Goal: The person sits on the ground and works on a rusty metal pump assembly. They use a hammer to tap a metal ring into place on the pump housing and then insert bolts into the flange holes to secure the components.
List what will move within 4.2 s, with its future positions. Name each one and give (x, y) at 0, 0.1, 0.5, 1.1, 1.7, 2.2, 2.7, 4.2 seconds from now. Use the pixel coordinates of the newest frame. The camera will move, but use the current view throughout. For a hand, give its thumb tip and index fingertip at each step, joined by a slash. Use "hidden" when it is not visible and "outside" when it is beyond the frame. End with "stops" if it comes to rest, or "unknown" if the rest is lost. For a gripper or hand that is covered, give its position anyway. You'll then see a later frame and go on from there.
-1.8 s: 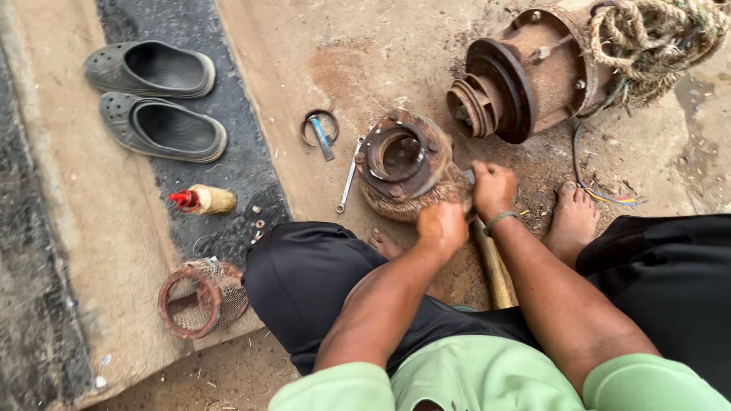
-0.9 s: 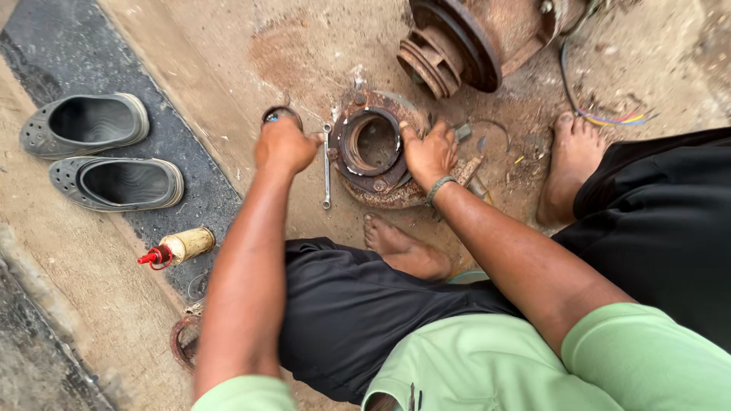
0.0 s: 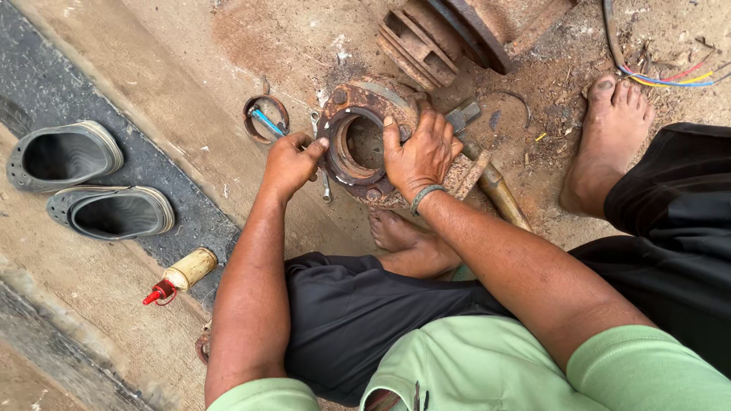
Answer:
rusty pump housing: (377, 143) (378, 143) (376, 144) (376, 146) (379, 138) (376, 145) (369, 162) (331, 200)
left hand: (326, 143)/(318, 155) (335, 146)/(316, 156) (338, 142)/(319, 146) (333, 146)/(320, 150) (335, 151)/(311, 150) (337, 159)/(317, 161) (341, 152)/(328, 160) (272, 123)/(269, 116)
right hand: (386, 122)/(424, 102) (386, 122)/(423, 103) (386, 123)/(421, 102) (388, 125)/(422, 104) (389, 122)/(426, 100) (391, 128)/(426, 104) (392, 128)/(427, 110) (417, 116)/(444, 97)

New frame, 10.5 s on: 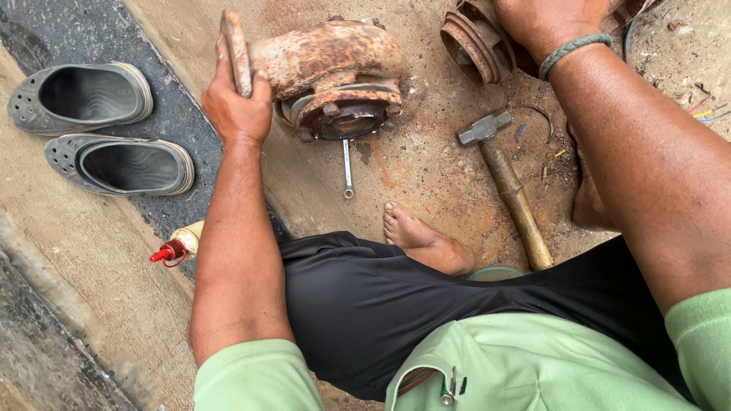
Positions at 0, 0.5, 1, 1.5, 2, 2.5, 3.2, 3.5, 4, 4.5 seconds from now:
rusty pump housing: (326, 78) (332, 65) (342, 63) (337, 61) (343, 67) (345, 66) (337, 67) stops
left hand: (256, 75)/(215, 31) (259, 62)/(219, 38) (280, 56)/(235, 33) (260, 76)/(213, 50) (270, 74)/(224, 43) (279, 75)/(231, 44) (274, 73)/(228, 52) (268, 75)/(221, 55) (267, 73)/(219, 54) (263, 70)/(216, 51)

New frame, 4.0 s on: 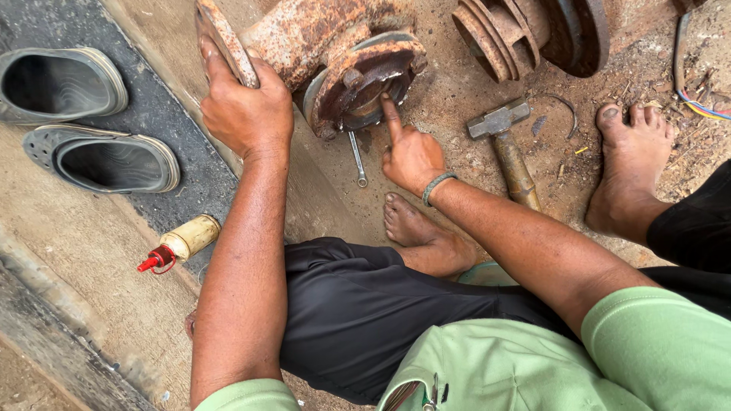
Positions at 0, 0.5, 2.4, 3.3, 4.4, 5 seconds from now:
rusty pump housing: (333, 53) (330, 53) (299, 88) (280, 69) stops
rusty metal ring: hidden hidden hidden hidden (244, 80) (199, 132)
left hand: (254, 60)/(197, 37) (250, 56)/(194, 33) (356, 84)/(288, 31) (327, 98)/(281, 62) (317, 60)/(289, 55) (304, 81)/(317, 72)
right hand: (391, 156)/(385, 98) (393, 157)/(381, 114) (270, 93)/(266, 23) (295, 48)/outside (298, 43)/outside (285, 26)/outside

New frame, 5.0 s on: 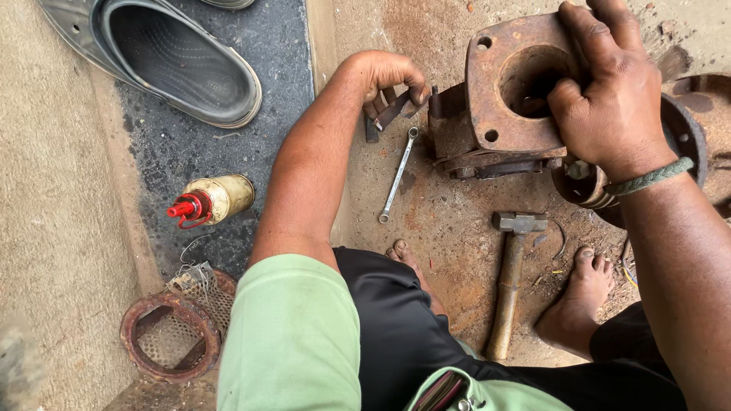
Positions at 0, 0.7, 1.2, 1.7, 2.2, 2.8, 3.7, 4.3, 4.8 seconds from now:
rusty pump housing: (508, 100) (516, 97) (518, 104) (522, 104) (519, 107) (522, 112) (509, 109) (505, 108) (499, 116)
rusty metal ring: (396, 105) (396, 95) (376, 38) (381, 53) stops
left hand: (419, 101)/(422, 99) (403, 92)/(398, 63) (379, 80)/(378, 55) (382, 100)/(390, 82) (398, 101)/(416, 84) (397, 124)/(392, 118) (382, 128)/(378, 120) (395, 120)/(388, 127) (367, 95)/(368, 93)
right hand: (569, 85)/(570, 9) (580, 81)/(583, 7) (581, 92)/(579, 10) (581, 91)/(577, 12) (576, 96)/(576, 14) (576, 101)/(579, 26) (565, 96)/(570, 40) (562, 95)/(567, 53) (550, 103)/(554, 58)

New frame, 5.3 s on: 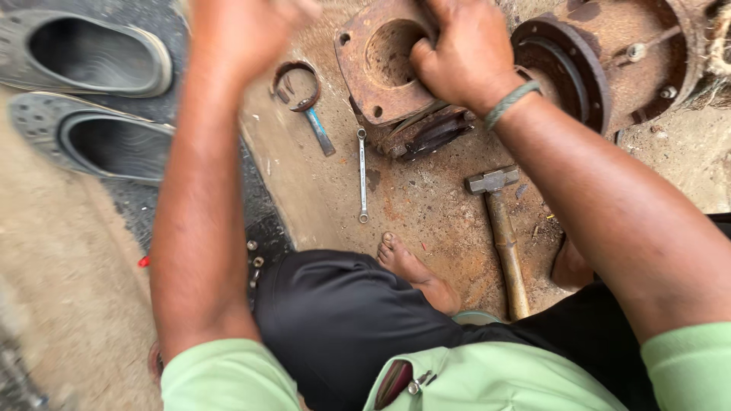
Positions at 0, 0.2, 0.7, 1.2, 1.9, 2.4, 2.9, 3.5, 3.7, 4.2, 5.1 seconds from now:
rusty pump housing: (400, 80) (410, 99) (406, 120) (390, 108) (394, 103) (390, 109) (392, 105) stops
right hand: (421, 46)/outside (414, 68)/outside (487, 72)/(498, 44) (431, 176)/(428, 180) (410, 136)/(410, 139) (405, 148)/(407, 147) (405, 151)/(407, 148) (404, 149)/(405, 146) (403, 148)/(406, 145) (415, 141)/(409, 144) (396, 165)/(390, 183)

